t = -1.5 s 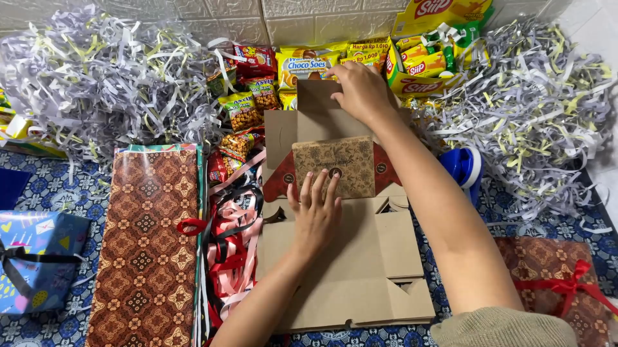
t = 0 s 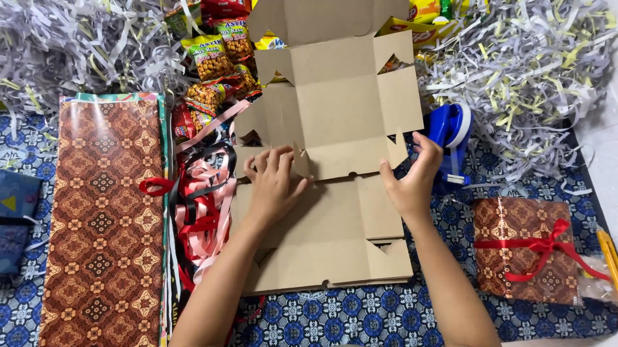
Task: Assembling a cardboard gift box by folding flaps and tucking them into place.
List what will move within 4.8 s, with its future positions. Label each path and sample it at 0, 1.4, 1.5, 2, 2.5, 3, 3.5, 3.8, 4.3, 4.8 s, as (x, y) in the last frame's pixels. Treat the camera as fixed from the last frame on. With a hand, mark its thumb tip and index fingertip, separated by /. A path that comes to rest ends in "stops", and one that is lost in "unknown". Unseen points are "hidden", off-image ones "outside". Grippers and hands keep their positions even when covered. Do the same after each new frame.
brown cardboard gift box with red patterned exterior: (336, 87) (337, 81) (334, 74) (316, 105) (312, 110) stops
left hand: (308, 180)/(295, 156) (301, 173)/(288, 154) (301, 172)/(287, 156) (288, 174)/(277, 165) (275, 160)/(262, 147) (294, 169)/(254, 144) (299, 165)/(282, 163) (287, 165)/(294, 161) (343, 196)/(335, 177) (347, 190)/(361, 168)
right hand: (385, 163)/(415, 135) (385, 130)/(389, 142) (382, 131)/(384, 143) (348, 170)/(354, 166) (339, 199)/(357, 136) (336, 164)/(367, 122) (336, 164)/(376, 127) (387, 159)/(382, 126) (383, 150)/(379, 129) (378, 145)/(362, 128)

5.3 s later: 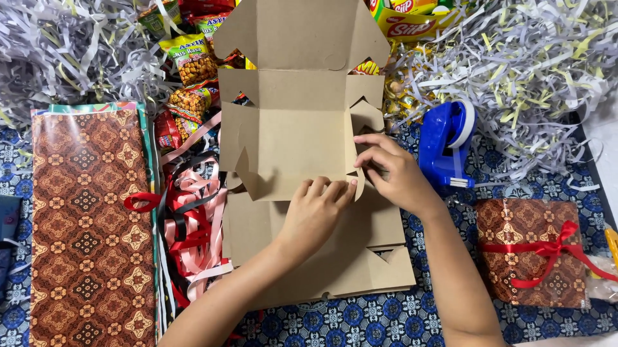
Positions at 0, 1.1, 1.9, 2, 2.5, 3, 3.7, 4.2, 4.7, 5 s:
left hand: (336, 201)/(350, 188) (353, 210)/(354, 172) (353, 150)/(344, 140) (350, 150)/(345, 141) (345, 156)/(347, 155) (348, 154)/(346, 161) (352, 152)/(348, 156) (352, 151)/(350, 155) (357, 150)/(356, 152) (365, 156)/(353, 158)
right hand: (367, 168)/(356, 166) (366, 160)/(352, 163) (359, 182)/(362, 163) (362, 169)/(365, 153) (368, 149)/(363, 139) (373, 148)/(368, 138) (377, 149)/(376, 141) (378, 151)/(377, 136) (365, 136)/(367, 134) (354, 133)/(367, 134)

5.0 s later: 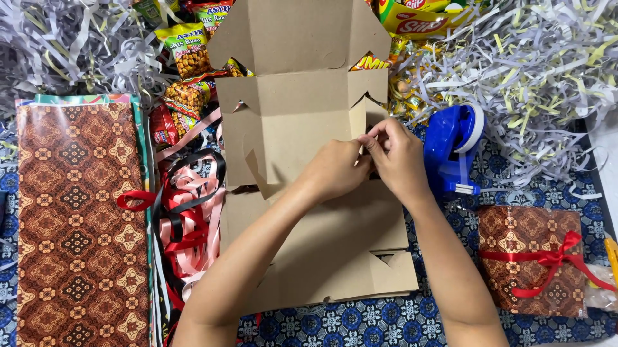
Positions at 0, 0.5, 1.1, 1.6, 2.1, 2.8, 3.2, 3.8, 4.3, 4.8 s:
brown cardboard gift box with red patterned exterior: (305, 120) (303, 118) (302, 112) (305, 105) (335, 93) (335, 92) (334, 89) (332, 89) (332, 91) (352, 95)
left hand: (371, 159)/(358, 159) (354, 187)/(359, 151) (356, 177)/(346, 168) (344, 166)/(350, 159) (313, 174)/(321, 164) (322, 161)/(323, 160) (319, 160)/(324, 165) (320, 158)/(327, 161) (331, 161)/(321, 160) (251, 143)/(219, 132)
right hand: (361, 135)/(374, 136) (377, 131)/(359, 137) (371, 136)/(374, 148) (377, 131)/(371, 145) (358, 145)/(350, 139) (364, 135)/(349, 140) (364, 132)/(347, 139) (360, 134)/(346, 145) (342, 153)/(337, 158) (363, 145)/(366, 161)

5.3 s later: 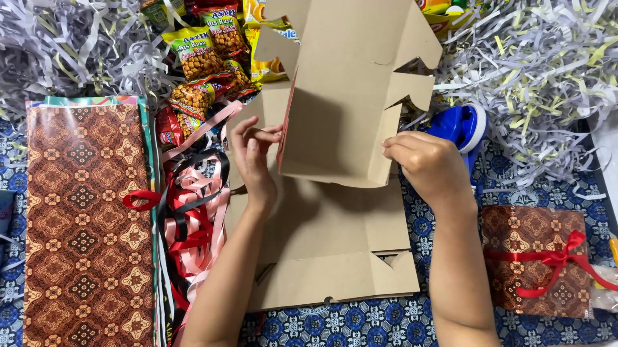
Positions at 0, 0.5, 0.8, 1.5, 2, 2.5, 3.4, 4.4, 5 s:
brown cardboard gift box with red patterned exterior: (343, 101) (326, 118) (321, 118) (322, 116) (324, 112) (324, 109) (319, 109) (318, 108) (322, 104)
left hand: (251, 140)/(256, 119) (309, 162)/(315, 139) (328, 167)/(316, 164) (321, 157)/(310, 156) (318, 152)/(321, 147) (309, 148)/(297, 124) (311, 148)/(298, 122) (299, 145)/(299, 119) (315, 156)/(279, 146)
right hand: (389, 141)/(389, 155) (385, 129)/(389, 136) (392, 109)/(387, 117) (357, 190)/(359, 159) (344, 184)/(333, 174) (340, 171)/(333, 164) (327, 167)/(326, 161) (311, 165)/(327, 168) (384, 110)/(392, 83)

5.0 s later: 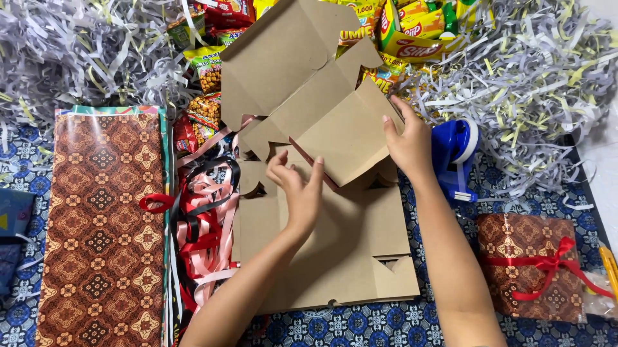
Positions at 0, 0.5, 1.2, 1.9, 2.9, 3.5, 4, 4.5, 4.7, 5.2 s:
brown cardboard gift box with red patterned exterior: (328, 116) (339, 121) (329, 132) (330, 130) (351, 110) (338, 115) stops
left hand: (321, 162)/(288, 153) (321, 167)/(291, 130) (298, 192)/(279, 149) (353, 207)/(355, 199) (348, 208)/(340, 177) (332, 181)/(337, 171) (328, 172)/(329, 177) (325, 172)/(330, 166) stops
right hand: (384, 121)/(391, 98) (399, 149)/(395, 124) (382, 167)/(387, 130) (395, 120)/(420, 94) (396, 139)/(395, 135) (365, 153)/(362, 161) (351, 152)/(354, 154) (349, 149)/(354, 151) stops

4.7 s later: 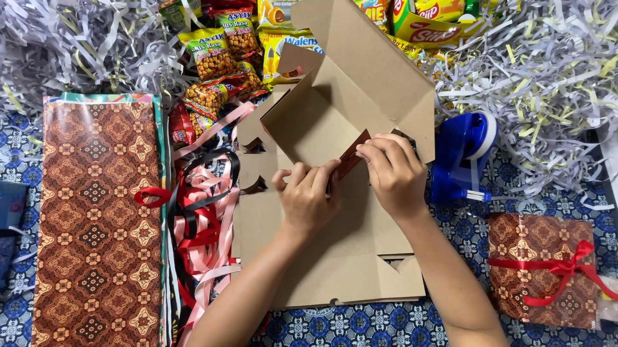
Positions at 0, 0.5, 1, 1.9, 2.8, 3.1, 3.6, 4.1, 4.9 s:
brown cardboard gift box with red patterned exterior: (340, 108) (341, 107) (341, 108) (332, 116) (335, 111) (336, 111) (335, 110) (327, 116) (345, 135)
left hand: (329, 171)/(336, 164) (332, 171)/(337, 162) (335, 172)/(338, 168) (339, 174)/(340, 166) (341, 175)/(345, 169) (343, 176)/(347, 171) (341, 175)/(345, 171) (341, 175)/(346, 171) (276, 154)/(248, 142)
right hand: (358, 146)/(362, 148) (359, 145)/(363, 148) (363, 143)/(368, 147) (355, 154)/(346, 157) (370, 146)/(375, 156) (363, 145)/(375, 156) (367, 150)/(367, 150) (364, 157)/(360, 154) (403, 138)/(387, 112)

